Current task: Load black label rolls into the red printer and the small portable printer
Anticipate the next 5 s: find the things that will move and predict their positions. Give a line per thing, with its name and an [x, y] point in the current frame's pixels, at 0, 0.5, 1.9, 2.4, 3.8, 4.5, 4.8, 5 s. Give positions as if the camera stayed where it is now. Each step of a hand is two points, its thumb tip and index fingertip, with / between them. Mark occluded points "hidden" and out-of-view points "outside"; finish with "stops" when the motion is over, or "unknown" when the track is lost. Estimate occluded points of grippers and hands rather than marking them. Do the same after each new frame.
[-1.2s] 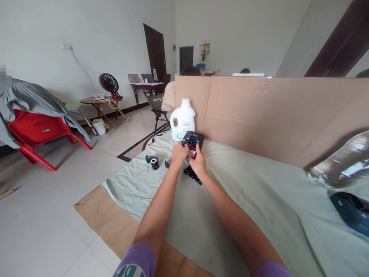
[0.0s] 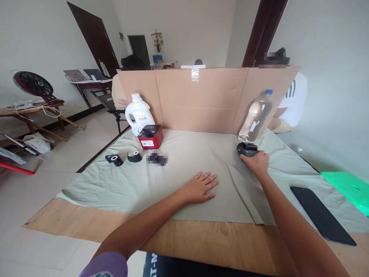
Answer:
small dark portable printer: [247, 150] [205, 154] [206, 158] stops
left hand: [216, 196]/[219, 182] [216, 203]/[219, 189] [216, 203]/[221, 190] [216, 202]/[221, 188] [196, 159]/[195, 160] stops
right hand: [241, 155]/[258, 152] [199, 162]/[212, 157] [199, 166]/[215, 155] [213, 138]/[211, 141] [213, 141]/[208, 143] stops

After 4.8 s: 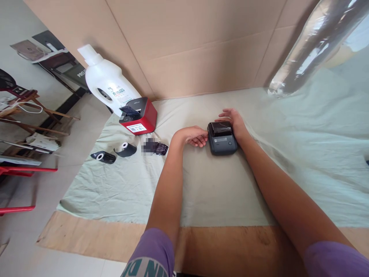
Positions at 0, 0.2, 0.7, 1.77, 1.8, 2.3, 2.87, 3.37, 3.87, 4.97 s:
left hand: [209, 139]/[206, 141] [209, 139]/[206, 141] [211, 139]/[206, 141] [213, 129]/[212, 130] [213, 129]/[212, 129] [212, 123]/[210, 131] [211, 115]/[210, 128] [211, 117]/[210, 128] [214, 110]/[214, 123] [219, 129]/[222, 127]

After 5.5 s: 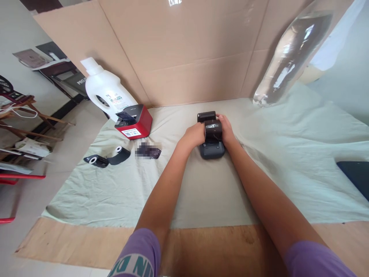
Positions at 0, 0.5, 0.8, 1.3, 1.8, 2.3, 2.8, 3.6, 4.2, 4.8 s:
black label roll with long tail: [213, 131] [176, 113] [133, 150] [122, 152] [117, 157] [111, 166] [111, 165] [118, 168] [111, 168] [119, 173]
left hand: [210, 135]/[213, 131] [182, 122]/[177, 111] [140, 151]/[134, 146] [124, 149]/[123, 144] [108, 150]/[111, 146] [104, 157]/[103, 152] [103, 153]/[107, 152] [110, 152]/[121, 157] [93, 152]/[113, 155] [112, 153]/[121, 159]

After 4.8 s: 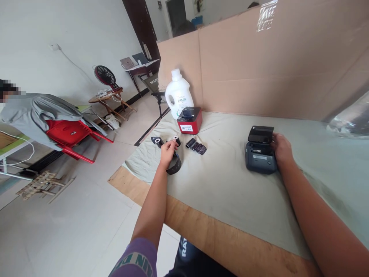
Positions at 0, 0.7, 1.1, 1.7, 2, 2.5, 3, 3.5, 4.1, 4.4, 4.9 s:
small dark portable printer: [261, 153] [262, 154] [264, 155] [270, 156] [270, 159] [266, 160] [265, 159] [265, 159] [263, 157] [261, 156] [269, 156]
folded black label strip: [196, 146] [219, 140] [258, 152] [258, 160] [259, 162] [264, 158] [263, 160] [261, 155] [261, 155] hidden hidden
left hand: [174, 140]/[177, 146] [217, 142]/[220, 134] [258, 147]/[269, 143] [267, 167]/[268, 154] [263, 171]/[269, 164] [262, 165]/[264, 151] [256, 160]/[261, 156] [248, 156]/[253, 147] [243, 155]/[249, 144] [241, 157]/[248, 148] [250, 165]/[248, 151]
right hand: [276, 134]/[269, 135] [277, 132]/[267, 134] [278, 133]/[267, 133] [279, 133]/[268, 133] [267, 141]/[264, 141] [267, 150]/[264, 143] [272, 146]/[266, 140] [272, 152]/[270, 146] [277, 152]/[274, 153] [251, 159]/[277, 149] [255, 162]/[271, 153]

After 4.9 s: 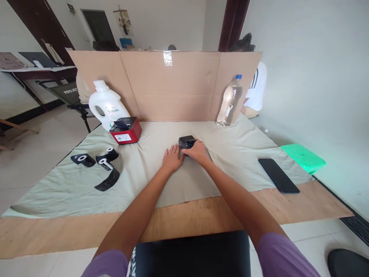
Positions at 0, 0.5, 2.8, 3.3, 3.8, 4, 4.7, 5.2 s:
small dark portable printer: [187, 143] hidden [234, 135] stops
red printer with black lid: [126, 131] [126, 131] [163, 126] [181, 142] [180, 144] stops
left hand: [182, 154]/[179, 145] [185, 163]/[184, 153] [161, 128]/[151, 126] [178, 152]/[169, 145] [177, 152]/[168, 145] [177, 153]/[169, 145] [175, 151]/[170, 144] [166, 146]/[170, 146]

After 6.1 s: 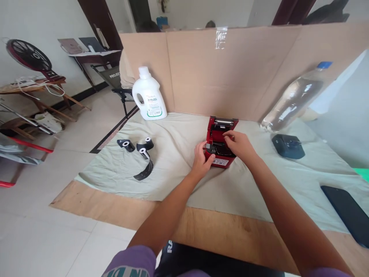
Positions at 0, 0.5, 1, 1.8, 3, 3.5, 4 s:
black label roll with short tail: [221, 148] [219, 142] [199, 120] [151, 126] [143, 134] stops
left hand: [214, 155]/[207, 141] [214, 155]/[210, 143] [216, 156]/[210, 142] [221, 158]/[211, 140] stops
right hand: [225, 138]/[220, 137] [221, 145]/[215, 145] [204, 123]/[205, 115] [151, 128]/[154, 123] [151, 138]/[144, 137] [151, 144]/[149, 141] [138, 146]/[136, 145]

